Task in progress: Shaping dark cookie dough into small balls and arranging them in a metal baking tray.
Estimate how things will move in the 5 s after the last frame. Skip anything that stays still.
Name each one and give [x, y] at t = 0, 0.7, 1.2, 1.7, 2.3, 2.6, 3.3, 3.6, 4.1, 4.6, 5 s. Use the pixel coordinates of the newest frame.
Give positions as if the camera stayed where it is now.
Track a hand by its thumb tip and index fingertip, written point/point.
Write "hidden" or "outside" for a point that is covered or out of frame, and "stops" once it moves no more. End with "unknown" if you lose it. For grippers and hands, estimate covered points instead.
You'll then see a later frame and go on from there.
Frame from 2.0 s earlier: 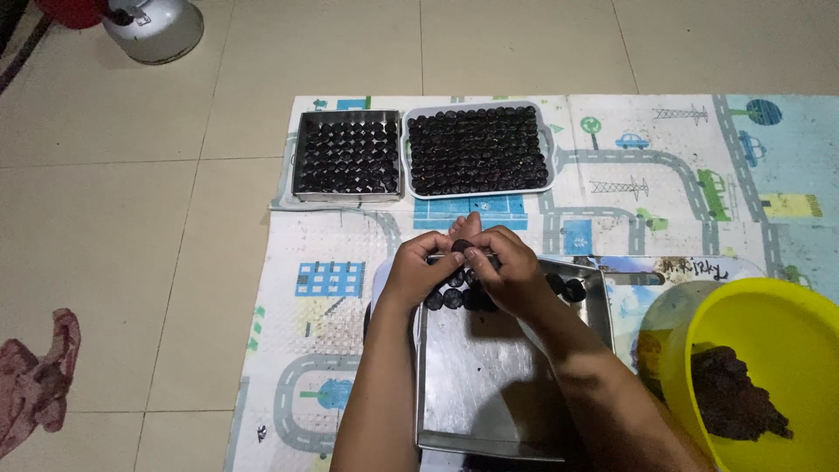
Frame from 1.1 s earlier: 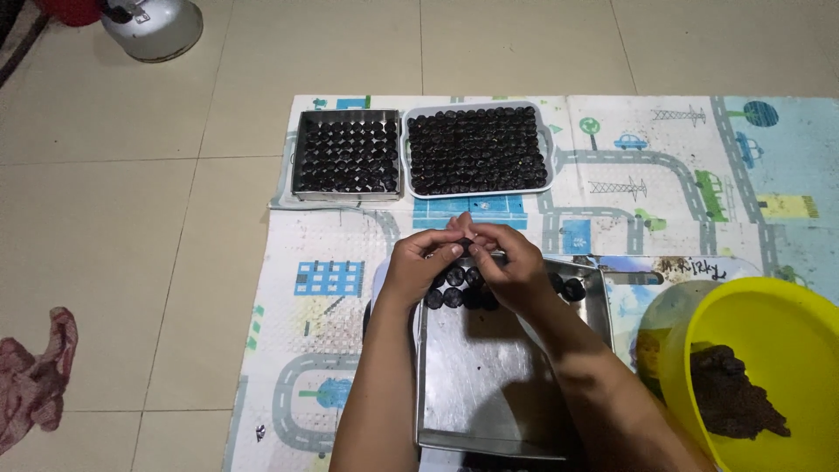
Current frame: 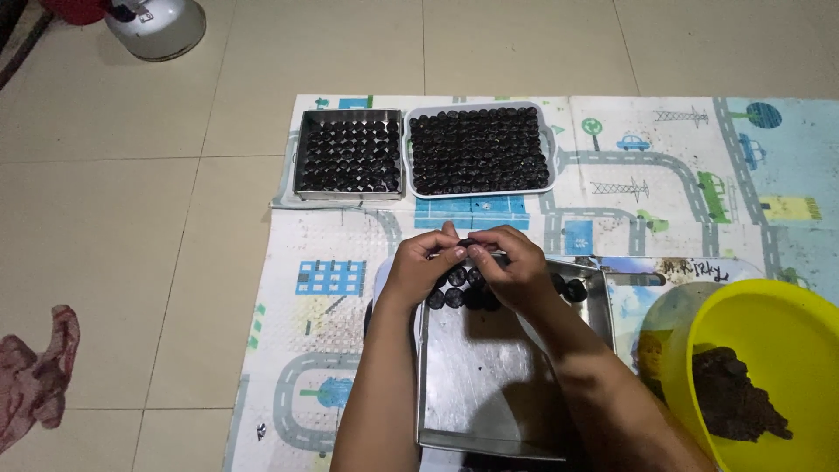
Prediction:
right hand: [472, 247]/[471, 235] [467, 251]/[466, 244] [465, 258]/[465, 251] [468, 254]/[468, 246] [468, 253]/[467, 250] [469, 250]/[468, 240] [472, 248]/[468, 237] [470, 250]/[463, 237] [472, 246]/[468, 234] [471, 248]/[468, 232] [478, 243]/[477, 229]

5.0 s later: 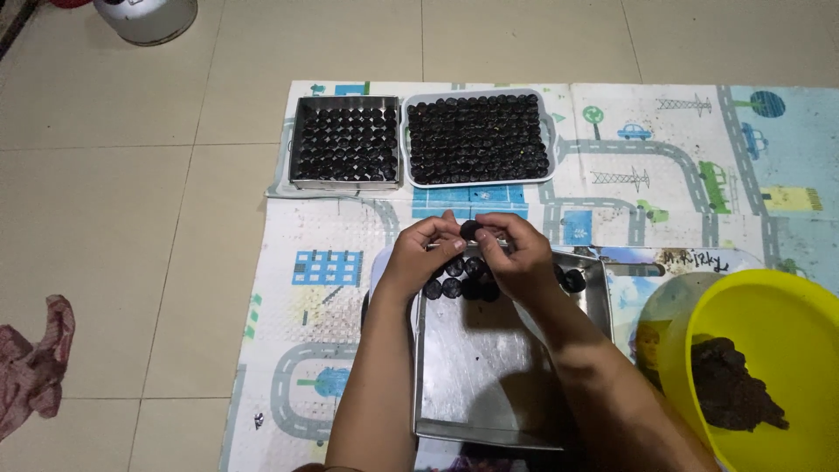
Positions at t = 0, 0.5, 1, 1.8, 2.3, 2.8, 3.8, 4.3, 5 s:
small dark dough disc: [469, 229] [466, 231] [465, 233] [466, 234] [467, 236] [468, 236] [467, 237] [468, 237] [499, 211]
left hand: [464, 245]/[459, 229] [463, 243]/[459, 224] [462, 244]/[458, 220] [458, 238]/[456, 225] [460, 239]/[456, 227] [461, 240]/[457, 227] [460, 237]/[458, 229] [462, 240]/[458, 229] [445, 248]/[459, 227]
right hand: [478, 235]/[477, 221] [471, 239]/[472, 220] [469, 239]/[472, 224] [469, 242]/[471, 227] [472, 244]/[471, 230] [472, 243]/[473, 229] [471, 245]/[471, 232] [471, 245]/[472, 233] [502, 219]/[512, 213]

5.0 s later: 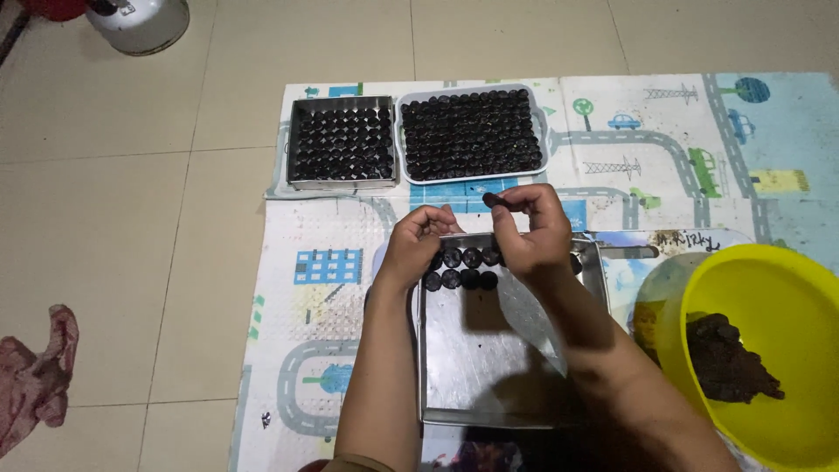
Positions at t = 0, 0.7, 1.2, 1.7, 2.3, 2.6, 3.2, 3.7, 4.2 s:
small dark dough disc: [493, 201] [513, 286] [508, 277] stops
right hand: [497, 209]/[506, 202] [517, 296]/[516, 293] [506, 299]/[505, 276] [494, 299]/[489, 304] [483, 318]/[478, 316] [481, 329]/[459, 294] [455, 363]/[449, 316] [451, 376]/[445, 315] [437, 372]/[437, 309]

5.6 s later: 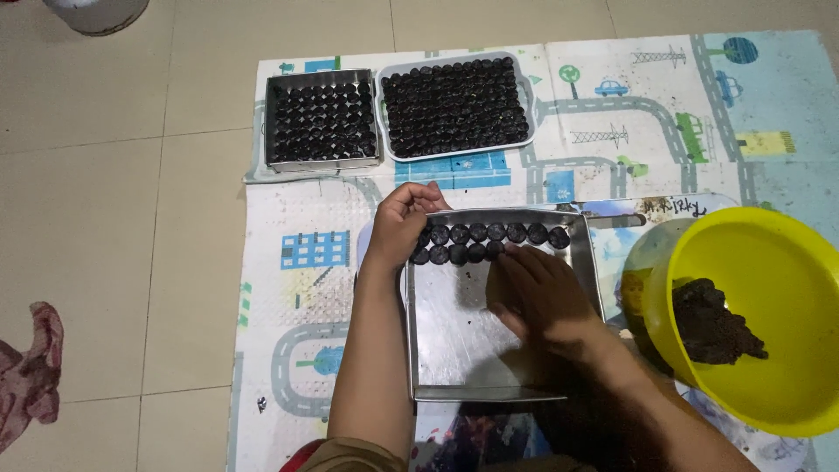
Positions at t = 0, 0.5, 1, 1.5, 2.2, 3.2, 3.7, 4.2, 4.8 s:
small dark dough lump: hidden hidden hidden hidden hidden [744, 320] [543, 319] [458, 213] [454, 211]
left hand: [424, 219]/[440, 195] [421, 218]/[434, 199] [422, 214]/[433, 199] [422, 218]/[434, 201] [422, 216]/[434, 199] [423, 216]/[437, 197] [421, 215]/[436, 195] [430, 204]/[441, 194] [437, 198]/[441, 206]
right hand: [495, 305]/[501, 256] [555, 349]/[549, 287] [710, 327]/[739, 292] [695, 341]/[714, 296] [701, 328]/[720, 306] [728, 329]/[739, 319] [534, 347]/[532, 301] [446, 220]/[446, 199] [437, 221]/[440, 195]

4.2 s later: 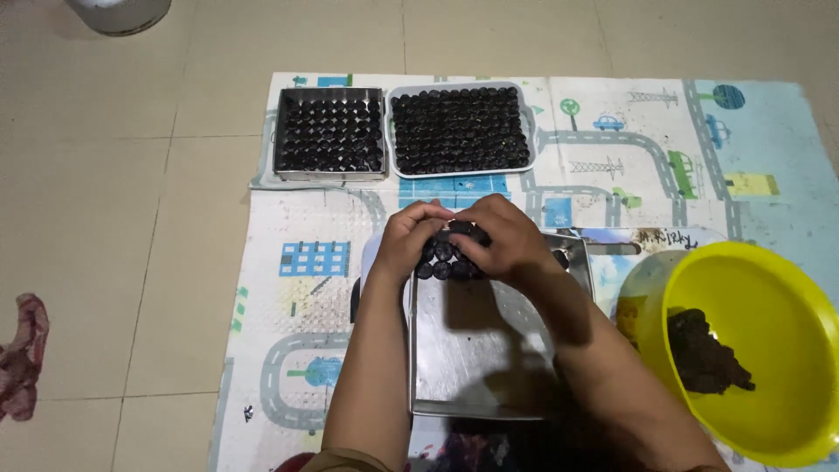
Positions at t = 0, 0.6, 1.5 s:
left hand: [440, 222]/[451, 213] [446, 217]/[449, 224] [450, 221]/[449, 230]

